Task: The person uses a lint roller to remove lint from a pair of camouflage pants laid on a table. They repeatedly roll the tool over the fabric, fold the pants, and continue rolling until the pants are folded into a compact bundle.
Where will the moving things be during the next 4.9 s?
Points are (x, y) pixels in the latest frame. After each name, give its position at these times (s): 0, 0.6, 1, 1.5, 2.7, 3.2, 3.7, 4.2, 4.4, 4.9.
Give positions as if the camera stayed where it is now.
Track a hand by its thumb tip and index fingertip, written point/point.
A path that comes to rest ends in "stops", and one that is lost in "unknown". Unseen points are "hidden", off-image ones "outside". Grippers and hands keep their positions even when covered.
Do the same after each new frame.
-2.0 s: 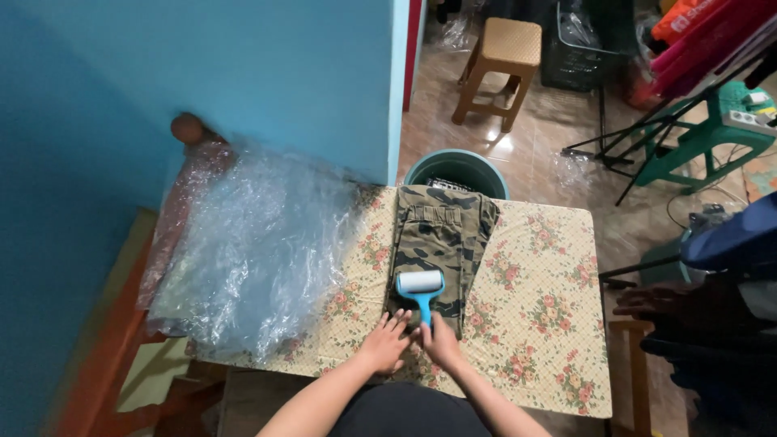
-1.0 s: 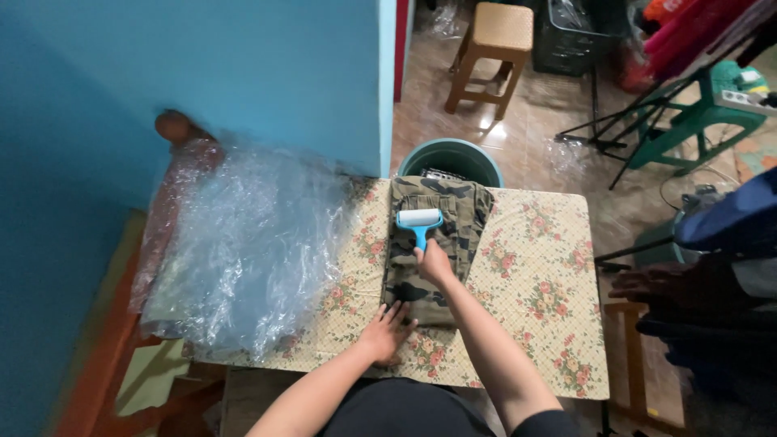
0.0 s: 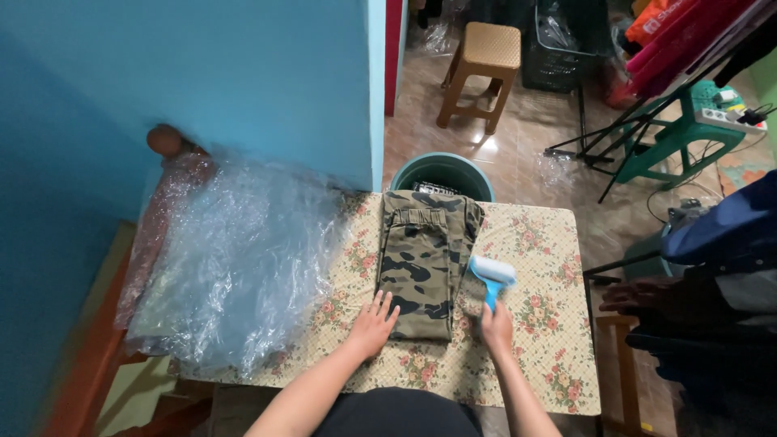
blue lint roller: (493, 283) (507, 311) (507, 311) (507, 311) (507, 311) (507, 311) (507, 311) (456, 281) (411, 267) (403, 270)
camouflage pants: (424, 265) (423, 258) (421, 268) (422, 275) (424, 239) stops
left hand: (386, 334)/(398, 308) (382, 327)/(397, 315) (376, 348)/(389, 341) (374, 351)/(374, 349) (390, 276)/(381, 284) (381, 272)/(375, 266) (364, 310)/(389, 284) (397, 310)/(397, 276) (391, 320)/(395, 284) (391, 326)/(396, 287)
right hand: (484, 303)/(486, 305) (447, 328)/(436, 310) (443, 353)/(432, 346) (444, 379)/(436, 382) (425, 279)/(451, 254) (417, 316)/(421, 266) (483, 320)/(512, 307) (449, 304)/(446, 305) (410, 287)/(414, 278) (403, 290)/(408, 292)

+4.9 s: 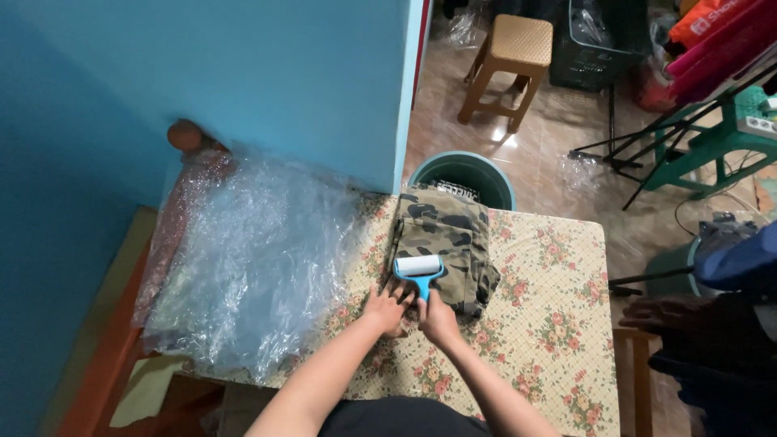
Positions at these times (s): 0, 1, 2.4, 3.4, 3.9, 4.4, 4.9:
blue lint roller: (421, 278) (480, 253) (533, 323) stops
camouflage pants: (442, 248) (442, 248) (432, 273) (433, 285) (440, 268) (436, 272) (445, 263)
left hand: (405, 334)/(412, 294) (401, 326)/(412, 289) (400, 337)/(399, 335) (394, 290)/(395, 294) (405, 285)/(381, 275) (404, 298)/(386, 282) (400, 282)/(383, 267)
right hand: (420, 299)/(424, 301) (472, 269)/(477, 275) (443, 341)/(430, 322) (460, 308)/(461, 304) (418, 308)/(434, 273) (444, 253)/(447, 233) (420, 277)/(427, 245)

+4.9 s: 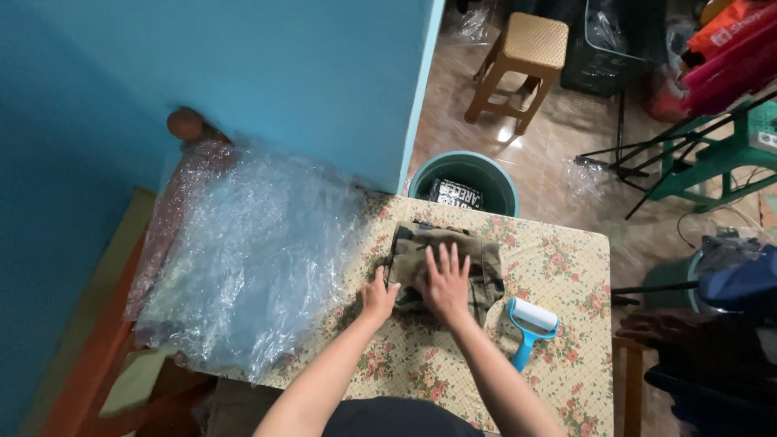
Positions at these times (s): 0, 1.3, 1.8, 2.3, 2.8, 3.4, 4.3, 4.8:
blue lint roller: (529, 334) (420, 281) (438, 240) (455, 262) (471, 278) (474, 257) (459, 248) (525, 311)
left hand: (398, 283)/(381, 267) (393, 343)/(407, 301) (391, 345)/(406, 300) (390, 341)/(406, 300) (412, 338)/(424, 305) (417, 347)/(434, 310) (398, 337)/(395, 322) (402, 289)/(368, 289)
right hand: (419, 280)/(427, 248) (420, 299)/(428, 286) (432, 254)/(437, 254) (446, 277)/(453, 275) (457, 296)/(467, 293) (465, 270)/(476, 275) (452, 262)/(460, 262) (513, 325)/(521, 331)

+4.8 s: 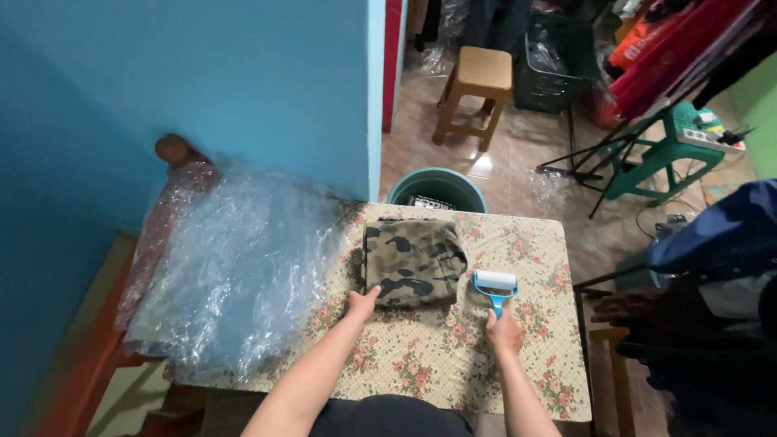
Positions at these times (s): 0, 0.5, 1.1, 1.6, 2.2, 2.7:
blue lint roller: (497, 295) (494, 296) (494, 296) (496, 295) (428, 276) (440, 240)
left hand: (381, 287)/(350, 293) (393, 262)/(386, 254) (422, 305)/(409, 294) (386, 313)/(381, 286) (404, 321)/(409, 290) (395, 315)/(397, 293)
right hand: (488, 310)/(497, 316) (422, 277)/(436, 263) (432, 261)/(430, 260) (487, 306)/(519, 303) (428, 296)/(434, 292) (440, 257)/(447, 258)

